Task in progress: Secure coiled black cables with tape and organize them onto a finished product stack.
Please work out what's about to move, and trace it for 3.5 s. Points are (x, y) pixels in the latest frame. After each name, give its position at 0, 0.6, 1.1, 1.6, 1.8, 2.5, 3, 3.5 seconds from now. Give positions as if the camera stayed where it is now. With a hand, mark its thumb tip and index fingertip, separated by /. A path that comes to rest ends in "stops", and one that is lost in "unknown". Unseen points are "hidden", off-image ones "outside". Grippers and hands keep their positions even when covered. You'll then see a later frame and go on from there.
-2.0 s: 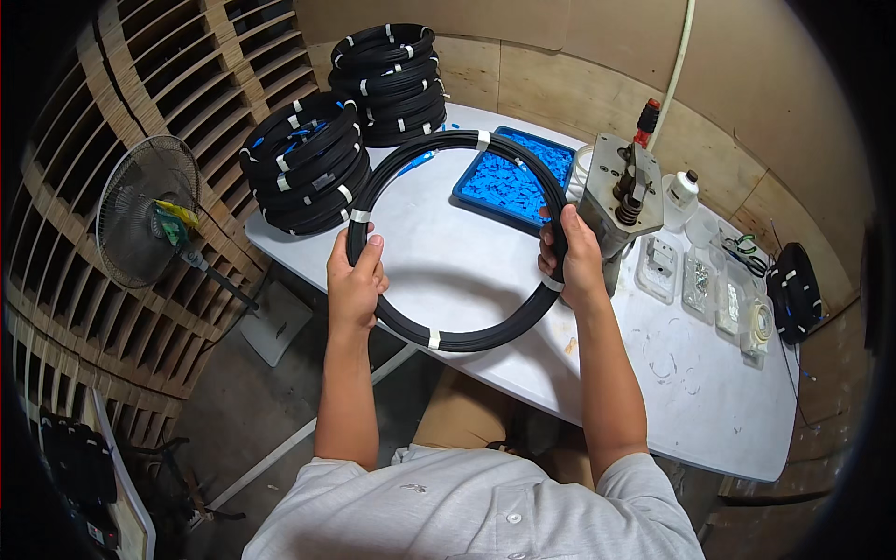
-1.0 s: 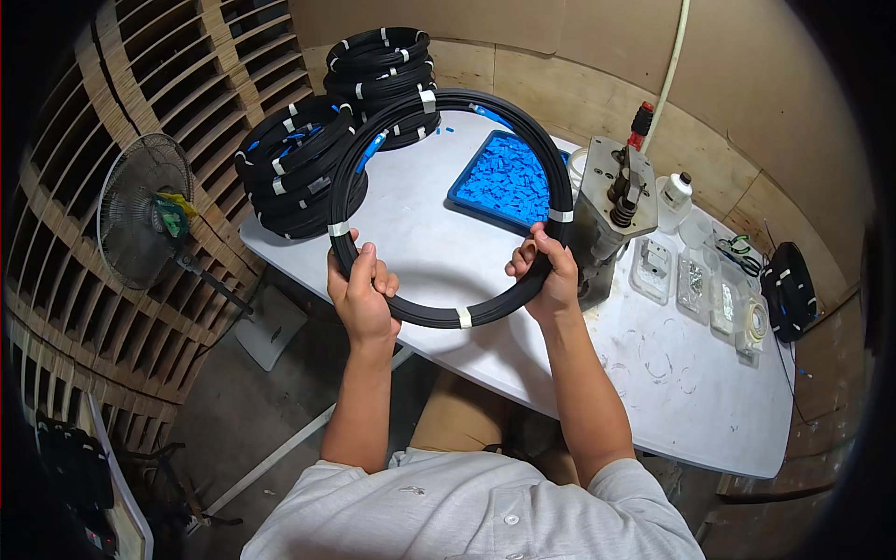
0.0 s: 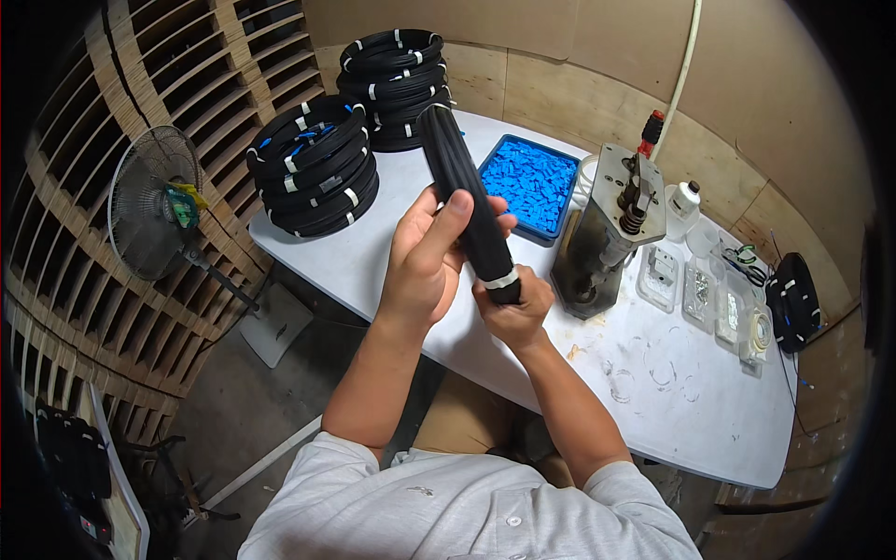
black cable coil with four tape bands: (469, 203) (437, 184) (457, 200) (460, 204) (462, 204) (465, 210) (467, 210) (476, 185)
left hand: (456, 195)/(477, 180) (347, 209)/(350, 221) (350, 217)/(370, 203) (374, 222)/(368, 216) (376, 219)/(372, 213) (383, 221)/(369, 233) (381, 225)/(380, 219) (365, 235)/(387, 205)
right hand: (478, 278)/(499, 276) (563, 207)/(553, 188) (583, 187)/(555, 165) (580, 192)/(557, 176) (581, 194)/(560, 178) (575, 197)/(555, 189) (557, 219)/(555, 192) (569, 228)/(573, 195)

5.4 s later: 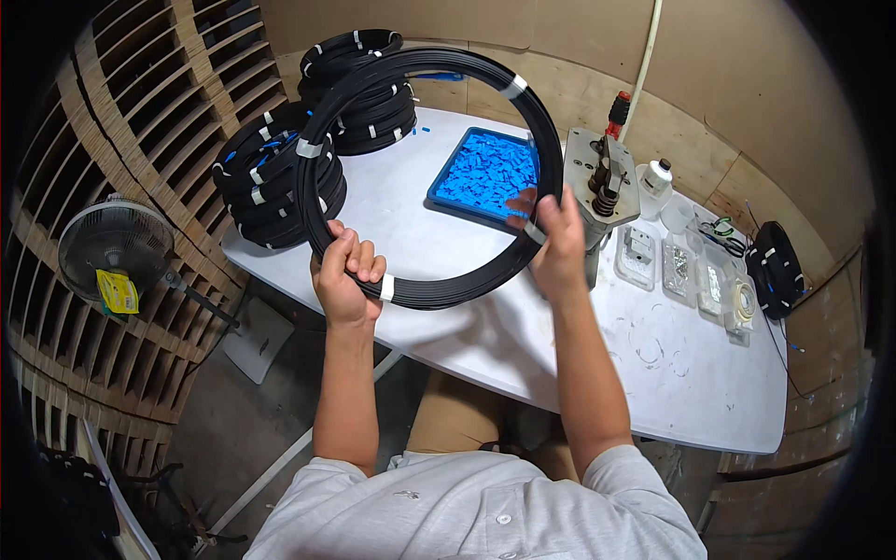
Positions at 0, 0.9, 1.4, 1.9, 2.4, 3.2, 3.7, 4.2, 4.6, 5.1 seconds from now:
black cable coil with four tape bands: (430, 178) (451, 179) (434, 173) (442, 209) (461, 236) (434, 217) (419, 192) (350, 226) (285, 189) (261, 124)
left hand: (350, 231)/(346, 229) (328, 226)/(353, 204) (350, 229)/(349, 248) (348, 221)/(345, 243) (323, 223)/(352, 202) (354, 235)/(348, 242) (362, 261)/(360, 265) (293, 283)/(265, 253) (234, 243)/(205, 226) (208, 147)/(197, 150)
right hand: (544, 196)/(537, 184) (540, 193)/(550, 183) (551, 213)/(541, 183) (563, 190)/(537, 183) (585, 207)/(556, 168) (547, 181)/(531, 201) (505, 222)/(513, 194) (434, 209)/(432, 191) (372, 156)/(378, 128) (319, 80)/(327, 75)

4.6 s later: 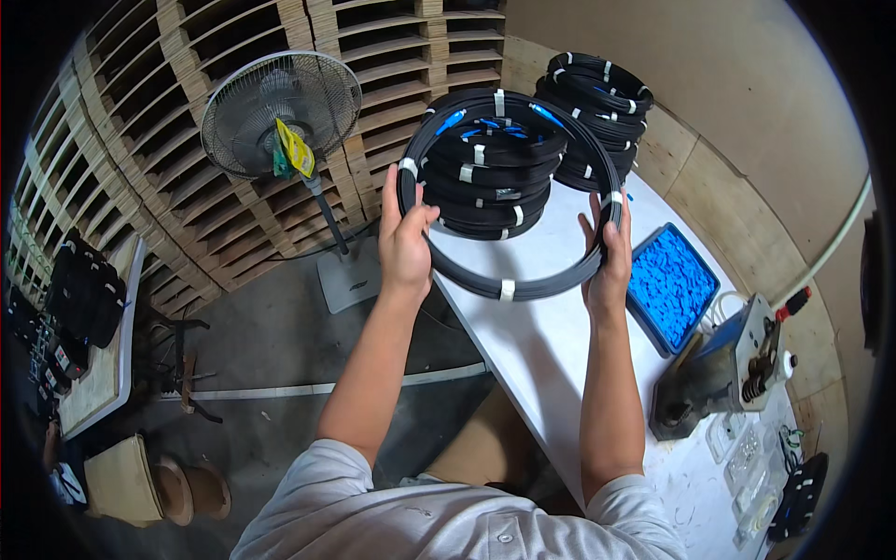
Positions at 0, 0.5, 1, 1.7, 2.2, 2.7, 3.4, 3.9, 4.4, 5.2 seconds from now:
black cable coil with four tape bands: (510, 193) (498, 104) (498, 118) (492, 120) (494, 117) (489, 117) (498, 119) stops
left hand: (427, 211)/(397, 169) (433, 90)/(414, 84) (440, 100)/(422, 96) (432, 102)/(426, 93) (427, 98)/(427, 93) (422, 102)/(425, 93) (433, 102)/(429, 98) (429, 104)/(425, 100) stops
right hand: (610, 220)/(617, 189) (578, 100)/(580, 97) (565, 115)/(574, 118) (560, 119)/(571, 112) (555, 116)/(570, 113) (543, 114)/(566, 113) (555, 120)/(571, 116) stops

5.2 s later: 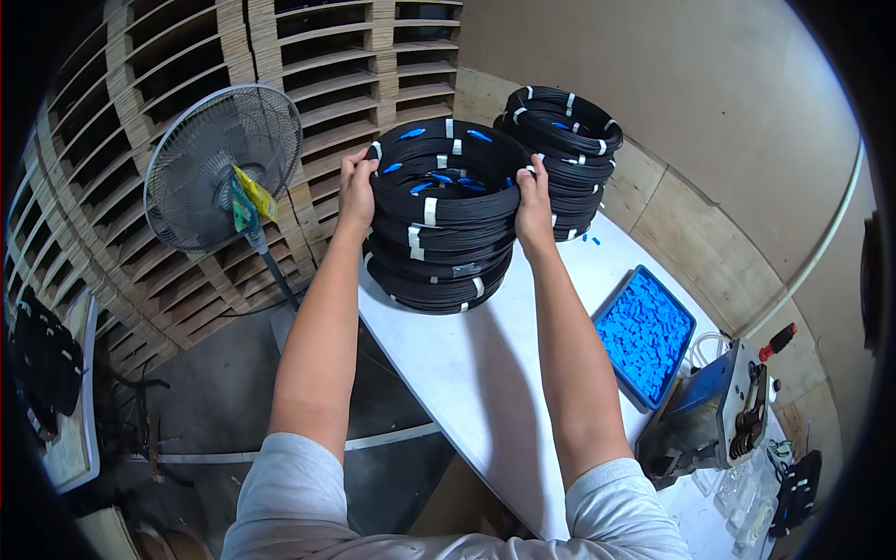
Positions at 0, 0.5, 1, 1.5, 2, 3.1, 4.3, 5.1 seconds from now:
black cable coil with four tape bands: (449, 171) (447, 173) (449, 172) (451, 171) (479, 191) stops
left hand: (370, 160)/(370, 151) (369, 160)/(369, 155) (370, 159)/(370, 154) (371, 159)/(372, 152) (491, 194)/(480, 162) unknown
right hand: (525, 170)/(535, 157) (526, 171)/(536, 159) (525, 170)/(536, 158) (527, 170)/(537, 157) (562, 309)/(568, 281) unknown

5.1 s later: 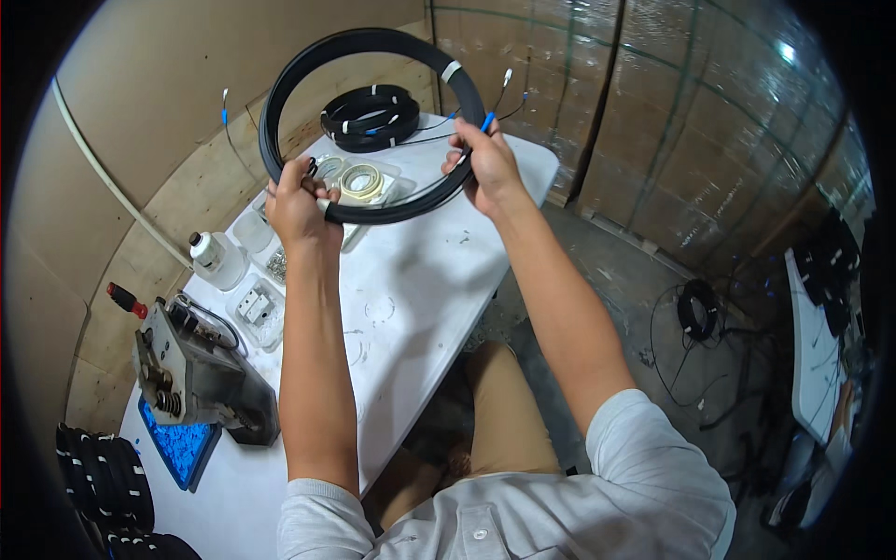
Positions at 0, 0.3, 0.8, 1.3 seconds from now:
black cable coil with loose ends: (372, 126) (367, 161) (332, 200) (345, 267)
left hand: (299, 160)/(295, 171) (285, 203)/(281, 225) (259, 220)/(249, 237) (301, 191)/(307, 208)
right hand: (449, 126)/(465, 123) (464, 165)/(477, 159) (435, 252)/(427, 234) (381, 343)/(371, 316)

